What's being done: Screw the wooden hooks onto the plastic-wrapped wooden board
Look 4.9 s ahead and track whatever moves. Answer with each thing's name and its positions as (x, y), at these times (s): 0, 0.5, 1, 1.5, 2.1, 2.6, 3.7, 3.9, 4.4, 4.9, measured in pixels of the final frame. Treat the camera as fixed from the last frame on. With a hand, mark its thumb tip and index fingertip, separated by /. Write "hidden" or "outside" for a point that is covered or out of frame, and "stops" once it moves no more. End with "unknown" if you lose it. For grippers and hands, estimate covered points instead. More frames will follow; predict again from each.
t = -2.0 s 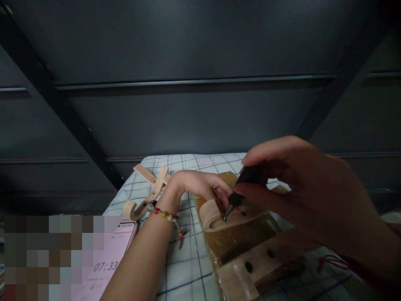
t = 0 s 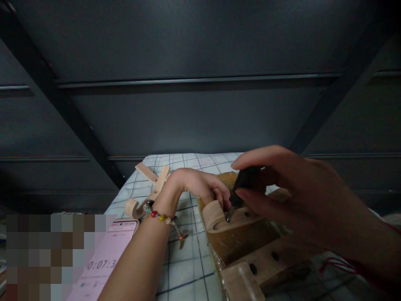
small silver screw: (227, 220) (233, 219) (233, 222) (234, 223) (239, 227) (238, 225) (241, 223) (238, 221) (230, 218) (232, 217)
left hand: (216, 213)/(228, 207) (210, 217)/(223, 211) (211, 215)/(222, 210) (209, 214)/(222, 205) (221, 230)/(216, 207) outside/(202, 177) (224, 215)/(225, 208) (223, 219)/(224, 212) (220, 217)/(227, 210) (220, 215)/(228, 212)
right hand: (237, 189)/(231, 176) (241, 183)/(232, 168) (241, 184)/(232, 172) (237, 187)/(223, 168) (234, 191)/(217, 170) (239, 191)/(227, 173) (233, 194)/(222, 178) (230, 188)/(224, 175) (246, 183)/(243, 175) (247, 183)/(241, 188)

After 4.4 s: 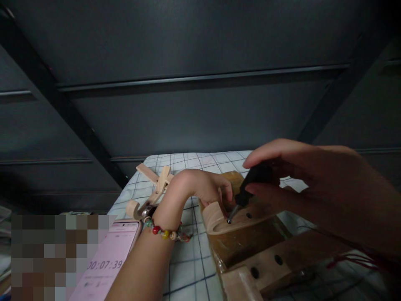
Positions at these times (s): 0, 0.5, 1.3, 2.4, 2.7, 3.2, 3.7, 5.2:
black-handled screwdriver: (246, 191) (244, 194) (246, 200) (247, 189) (244, 186) (250, 190) stops
left hand: (221, 217)/(228, 210) (221, 216)/(229, 212) (218, 212)/(225, 210) (220, 218)/(223, 214) (216, 214)/(223, 212) (218, 215)/(224, 211) (223, 220)/(223, 214) (220, 216)/(220, 214)
right hand: (245, 184)/(242, 176) (246, 186)/(240, 190) (245, 192)/(237, 194) (248, 183)/(243, 179) (238, 181)/(237, 173) (264, 175)/(236, 169) (250, 176)/(244, 169) (244, 167)/(252, 173)

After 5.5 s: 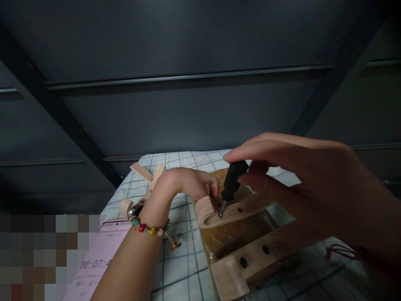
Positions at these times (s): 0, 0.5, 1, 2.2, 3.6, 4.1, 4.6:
right hand: (241, 170)/(224, 169) (226, 183)/(235, 179) (237, 176)/(242, 173) (242, 172)/(228, 163) (230, 183)/(218, 183) (218, 186)/(220, 175) (228, 181)/(227, 176)

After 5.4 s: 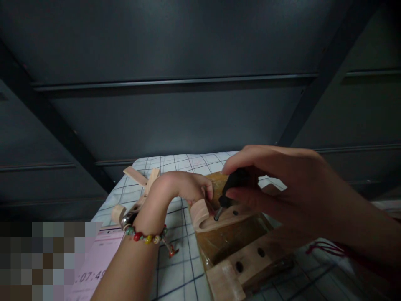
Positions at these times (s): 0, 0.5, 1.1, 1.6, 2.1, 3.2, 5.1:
black-handled screwdriver: (229, 191) (231, 191) (225, 192) (223, 194) (228, 192) (224, 194) (226, 201)
right hand: (229, 189)/(223, 184) (223, 188)/(218, 194) (224, 190)/(213, 185) (217, 196)/(198, 178) (218, 190)/(223, 186) (220, 187)/(215, 184) (225, 198)/(226, 196)

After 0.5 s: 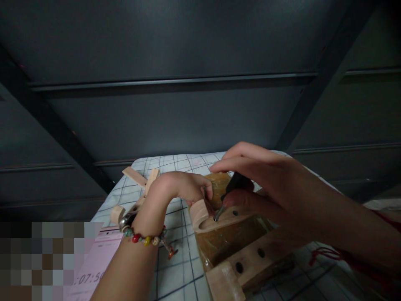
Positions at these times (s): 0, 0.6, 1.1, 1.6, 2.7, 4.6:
black-handled screwdriver: (231, 191) (225, 193) (222, 195) (228, 193) (223, 195) (226, 201)
right hand: (222, 189)/(217, 194) (224, 190)/(212, 185) (216, 197)/(197, 179) (217, 191)/(223, 187) (219, 187)/(214, 184) (225, 199)/(225, 196)

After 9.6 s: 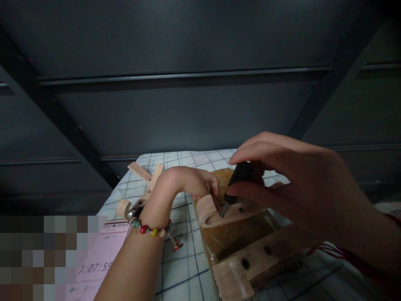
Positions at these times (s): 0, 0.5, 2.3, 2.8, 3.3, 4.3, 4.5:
right hand: (225, 181)/(231, 176) (240, 179)/(230, 179) (239, 182)/(224, 183) (223, 184)/(227, 183) (228, 185)/(237, 190) (240, 175)/(221, 183) (233, 186)/(227, 184)

